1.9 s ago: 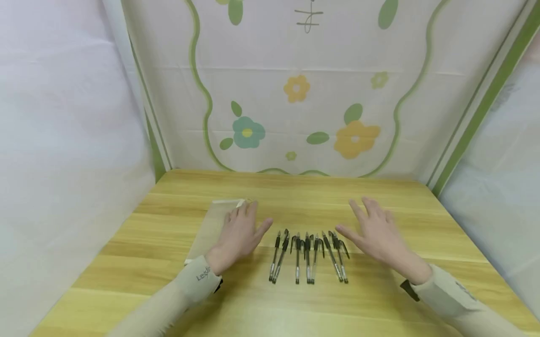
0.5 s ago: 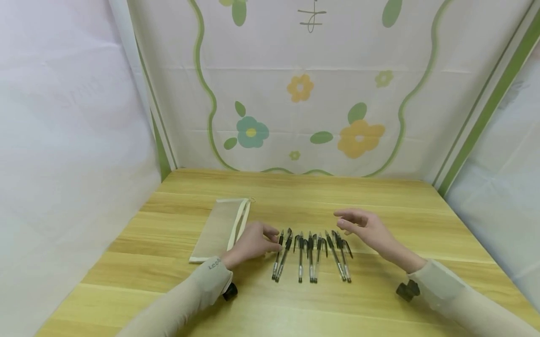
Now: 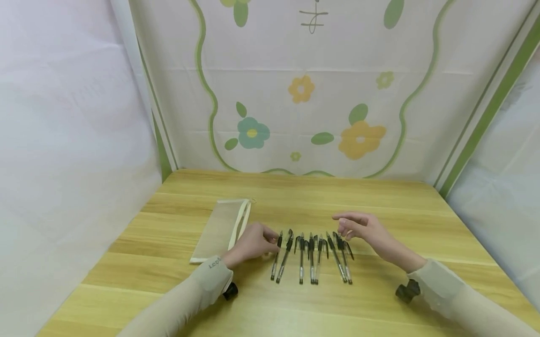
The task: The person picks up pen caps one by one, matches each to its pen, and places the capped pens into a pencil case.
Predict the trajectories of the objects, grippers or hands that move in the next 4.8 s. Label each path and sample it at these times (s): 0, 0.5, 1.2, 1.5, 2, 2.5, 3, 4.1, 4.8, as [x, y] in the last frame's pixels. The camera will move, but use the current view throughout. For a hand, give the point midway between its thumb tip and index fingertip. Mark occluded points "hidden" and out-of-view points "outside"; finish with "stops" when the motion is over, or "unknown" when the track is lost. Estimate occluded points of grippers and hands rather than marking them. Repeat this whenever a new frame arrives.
clear pen with black grip: [277, 255] [273, 253] [272, 252] [267, 250] [267, 243] [267, 227] [265, 218] stops
left hand: [280, 247] [278, 251] [276, 255] [270, 255] [270, 243] [269, 227] [268, 218] stops
right hand: [340, 221] [340, 223] [338, 226] [338, 226] [330, 225] [308, 224] [291, 231] [291, 235] [289, 238]

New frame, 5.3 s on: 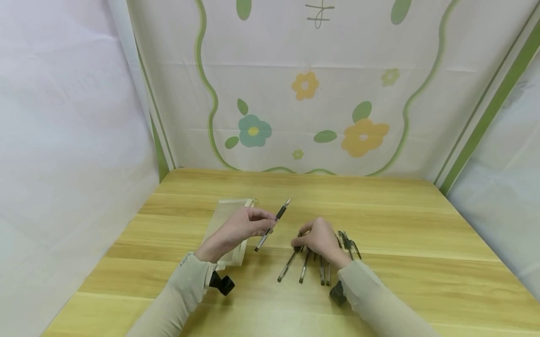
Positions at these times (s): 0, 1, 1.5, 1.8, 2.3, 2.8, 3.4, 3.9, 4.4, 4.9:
clear pen with black grip: [273, 225] [275, 226] [285, 235] [289, 239] [291, 238] [289, 235] [285, 223] stops
clear pen cap with black clip: [300, 238] [309, 218] [320, 210] [317, 210] [313, 212] [309, 214] [312, 209] [313, 212] [314, 211] [309, 212]
left hand: [276, 223] [276, 226] [287, 235] [292, 239] [293, 239] [292, 236] [288, 228] [287, 227] [291, 226] [280, 234]
right hand: [295, 240] [307, 215] [322, 205] [320, 204] [314, 207] [309, 210] [313, 209] stops

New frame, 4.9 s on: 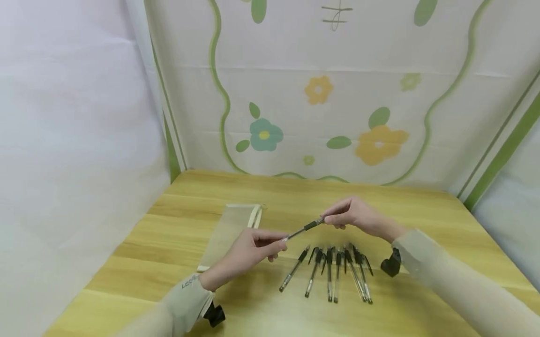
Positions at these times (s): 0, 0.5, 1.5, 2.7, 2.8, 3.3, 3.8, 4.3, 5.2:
clear pen with black grip: [295, 234] [293, 242] [288, 243] [293, 242] stops
clear pen with black grip: [294, 268] [294, 268] [294, 268] [294, 268] [294, 268] [295, 268] [295, 268] [296, 268] [290, 247]
clear pen cap with black clip: [318, 222] [310, 223] [307, 228] stops
left hand: [287, 244] [286, 258] [278, 257] [292, 253] [292, 256] [299, 264] [298, 268] [298, 272] [293, 248]
right hand: [325, 221] [315, 222] [313, 227] [337, 224] [338, 228] [331, 241] [335, 241] [336, 240] [329, 244]

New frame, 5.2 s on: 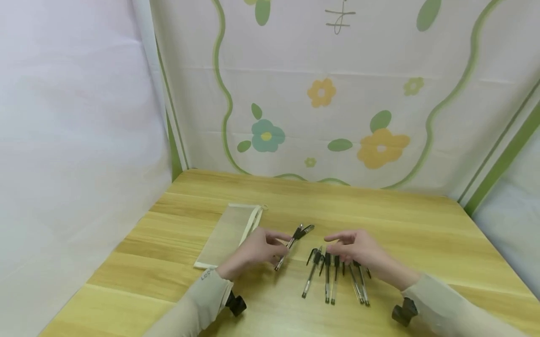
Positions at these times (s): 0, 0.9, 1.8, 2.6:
clear pen with black grip: [289, 247] [290, 235] [288, 227] [298, 233]
clear pen cap with black clip: [311, 255] [306, 255] [311, 235] [336, 228]
left hand: [292, 249] [292, 237] [289, 230] [299, 236]
right hand: [328, 246] [309, 256] [312, 239] [338, 230]

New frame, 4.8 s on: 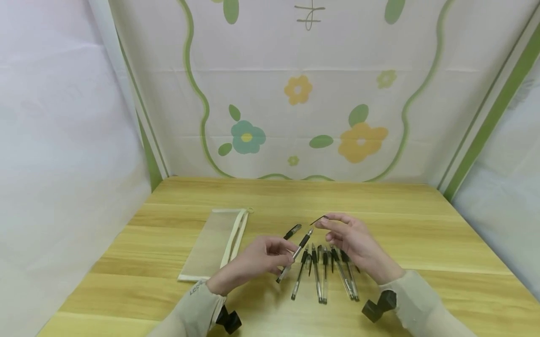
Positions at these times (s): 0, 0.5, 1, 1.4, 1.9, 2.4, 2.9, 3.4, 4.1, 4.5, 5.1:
clear pen with black grip: [295, 255] [294, 253] [284, 239] [283, 239] [284, 240] [287, 240] [287, 239] [292, 254] stops
clear pen cap with black clip: [319, 221] [313, 229] [310, 228] [310, 229] [311, 233] [312, 228] [306, 220] [301, 232] [293, 230] [294, 232] [297, 235]
left hand: [296, 258] [295, 257] [288, 244] [285, 241] [285, 246] [288, 244] [283, 258] [287, 278] [284, 279] [281, 280] [289, 274]
right hand: [324, 221] [316, 229] [317, 229] [317, 230] [317, 236] [318, 230] [313, 216] [305, 228] [297, 226] [298, 229] [316, 224]

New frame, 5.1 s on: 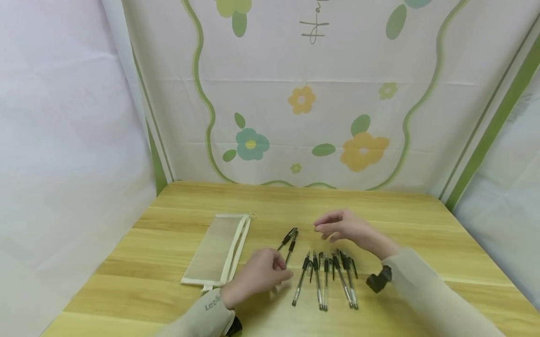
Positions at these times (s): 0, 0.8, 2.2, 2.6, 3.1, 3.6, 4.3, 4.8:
clear pen with black grip: [301, 279] [302, 278] [303, 275] [302, 275] [300, 272] [294, 255] [286, 228] [287, 229]
left hand: [291, 278] [304, 282] [302, 287] [301, 283] [299, 280] [293, 260] [285, 235] [285, 237]
right hand: [318, 230] [338, 247] [340, 251] [340, 251] [338, 255] [324, 263] [308, 270] [305, 270]

